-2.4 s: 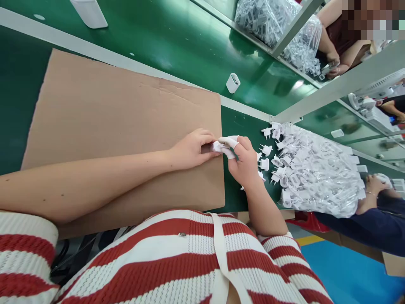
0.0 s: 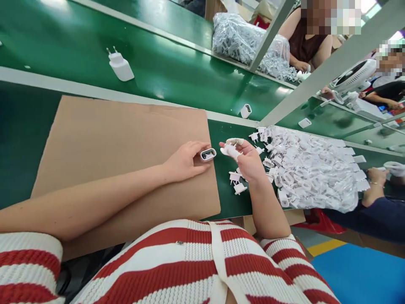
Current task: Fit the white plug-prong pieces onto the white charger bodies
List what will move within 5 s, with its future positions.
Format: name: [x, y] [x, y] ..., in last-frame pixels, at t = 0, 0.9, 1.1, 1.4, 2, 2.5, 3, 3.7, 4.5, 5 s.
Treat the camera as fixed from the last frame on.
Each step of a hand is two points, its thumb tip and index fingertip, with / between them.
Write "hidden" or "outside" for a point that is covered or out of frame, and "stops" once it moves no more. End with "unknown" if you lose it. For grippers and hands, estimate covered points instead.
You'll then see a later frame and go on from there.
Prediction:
white charger body: [208, 155] [209, 158] [210, 154] [209, 156] [206, 156] [209, 154] [166, 93] [206, 157] [201, 157] [92, 64]
white plug-prong piece: [226, 150] [215, 168] [218, 159] [210, 151] [202, 154] [206, 154] [163, 86] [204, 144] [200, 144] [80, 51]
left hand: [209, 164]/[213, 151] [213, 170]/[210, 148] [210, 163]/[213, 147] [209, 161]/[212, 155] [211, 160]/[209, 160] [212, 160]/[210, 155] [178, 102]/[169, 93] [211, 163]/[213, 155] [208, 157]/[208, 148] [113, 68]/[89, 66]
right hand: [227, 148]/[228, 143] [213, 169]/[213, 160] [217, 162]/[221, 151] [219, 153]/[213, 145] [215, 154]/[207, 151] [217, 156]/[216, 137] [240, 173]/[227, 168] [207, 168]/[207, 145] [215, 165]/[216, 144] [242, 170]/[231, 161]

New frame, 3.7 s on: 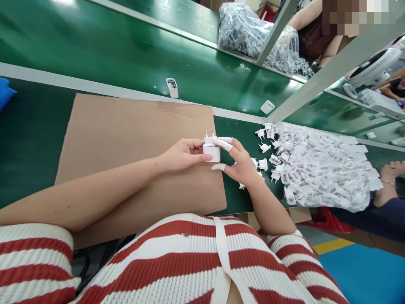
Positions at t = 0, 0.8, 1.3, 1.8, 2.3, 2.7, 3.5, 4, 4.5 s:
white charger body: [212, 153] [204, 155] [100, 60] [74, 57] stops
white plug-prong piece: [210, 140] [207, 140] [89, 47] [60, 42] stops
white charger body: [172, 87] [172, 87] [172, 87] [128, 71] [213, 154] [209, 155] stops
white plug-prong piece: hidden hidden [239, 164] [244, 145] [220, 146] [207, 152] stops
left hand: [216, 159]/[218, 151] [214, 153]/[213, 144] [119, 64]/[97, 62] [142, 83]/[128, 72] [216, 161]/[216, 152] [217, 159]/[215, 155] [217, 160]/[213, 156] stops
right hand: [212, 164]/[212, 140] [220, 161]/[221, 139] [247, 166]/[236, 157] [236, 141]/[237, 141] [224, 148]/[226, 141] [219, 153]/[212, 149] [227, 154]/[216, 157] [222, 150]/[216, 149] [228, 153]/[224, 159]

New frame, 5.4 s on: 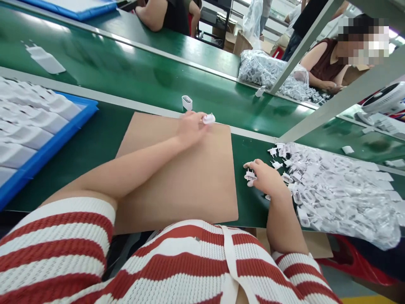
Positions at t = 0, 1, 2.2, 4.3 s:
white charger body: [208, 120] [186, 99] [186, 99] hidden
white plug-prong piece: [209, 117] [184, 92] hidden hidden
white charger body: [187, 103] [219, 146] [208, 157] [228, 165]
white plug-prong piece: [251, 177] [238, 158] [221, 160] [220, 158]
left hand: [210, 125]/[209, 122] [221, 154]/[213, 141] [227, 169]/[221, 165] [221, 167]/[216, 162]
right hand: [254, 180]/[246, 169] [240, 161]/[237, 151] [225, 161]/[222, 157] unknown

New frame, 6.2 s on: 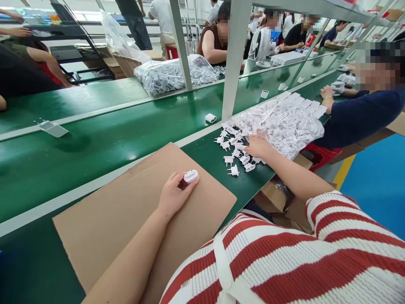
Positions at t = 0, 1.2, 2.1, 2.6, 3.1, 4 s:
white charger body: [191, 177] [153, 143] outside stops
white plug-prong piece: [190, 174] [157, 135] [131, 137] stops
white charger body: [210, 118] [210, 118] [185, 126] [197, 152] [191, 173] [176, 187]
white plug-prong piece: hidden [225, 137] [218, 141] [214, 148] [190, 168] [163, 191]
left hand: [196, 180]/[191, 182] [158, 150]/[150, 151] [185, 132]/[184, 128] [201, 162]/[196, 156] [209, 175]/[204, 172] [209, 175]/[206, 176]
right hand: [243, 148]/[249, 140] [219, 144]/[217, 138] [215, 151]/[213, 147] [214, 152]/[209, 148] [206, 165]/[205, 153] [202, 171]/[198, 171]

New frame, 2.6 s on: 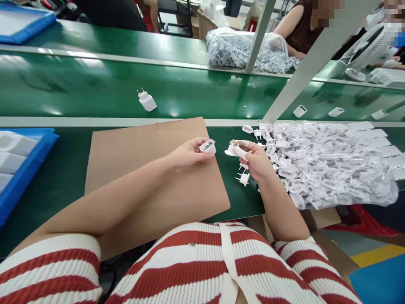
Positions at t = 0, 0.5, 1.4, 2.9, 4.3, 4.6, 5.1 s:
white charger body: [208, 147] [194, 162] [174, 166] [140, 102] stops
white plug-prong piece: [231, 151] [191, 159] [155, 166] [133, 93] [133, 93] [133, 93] hidden
white charger body: [300, 111] [300, 111] [300, 111] [300, 111] [207, 134] [205, 162] [209, 164]
white plug-prong piece: hidden hidden hidden [215, 171] [217, 155] [210, 157] [198, 164]
left hand: [216, 152]/[216, 143] [216, 168]/[214, 163] [216, 169]/[214, 167] [189, 136]/[176, 119] [210, 141]/[212, 135] [206, 172]/[206, 154] [206, 170]/[205, 170]
right hand: [233, 151]/[231, 144] [218, 158]/[225, 146] [212, 161]/[209, 159] [210, 174]/[216, 168] [213, 157]/[212, 149] [210, 157]/[210, 150] [204, 163]/[197, 157]

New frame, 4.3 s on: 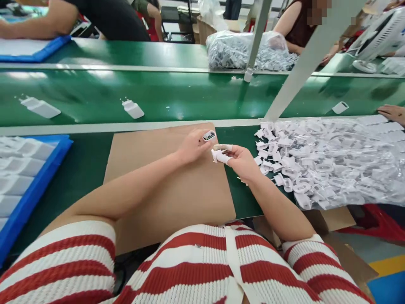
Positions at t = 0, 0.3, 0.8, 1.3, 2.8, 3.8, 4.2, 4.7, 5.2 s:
white charger body: [209, 136] [171, 167] [162, 172] [162, 173] [161, 168] [177, 180] [175, 120] [123, 103] [123, 103]
white plug-prong piece: [217, 155] [199, 159] [176, 168] [175, 169] [162, 167] [197, 168] [176, 113] [155, 106] [133, 99]
white charger body: [302, 108] [302, 108] [302, 108] [302, 108] [302, 108] [302, 108] [302, 108] [302, 108] [198, 118]
white plug-prong piece: hidden hidden hidden hidden hidden hidden [248, 165] [243, 162] [220, 164]
left hand: [211, 142]/[213, 137] [208, 173]/[207, 155] [207, 171]/[207, 171] [207, 171]/[208, 171] [207, 171]/[207, 171] [209, 173]/[212, 163] [186, 124]/[182, 118] [175, 103]/[169, 105] [197, 124]/[196, 118]
right hand: [213, 157]/[213, 149] [210, 158]/[211, 151] [205, 164]/[198, 159] [208, 163]/[200, 161] [204, 164]/[193, 161] [210, 169]/[202, 152] [259, 169]/[255, 159] [237, 166]/[241, 154] [216, 164]/[220, 157]

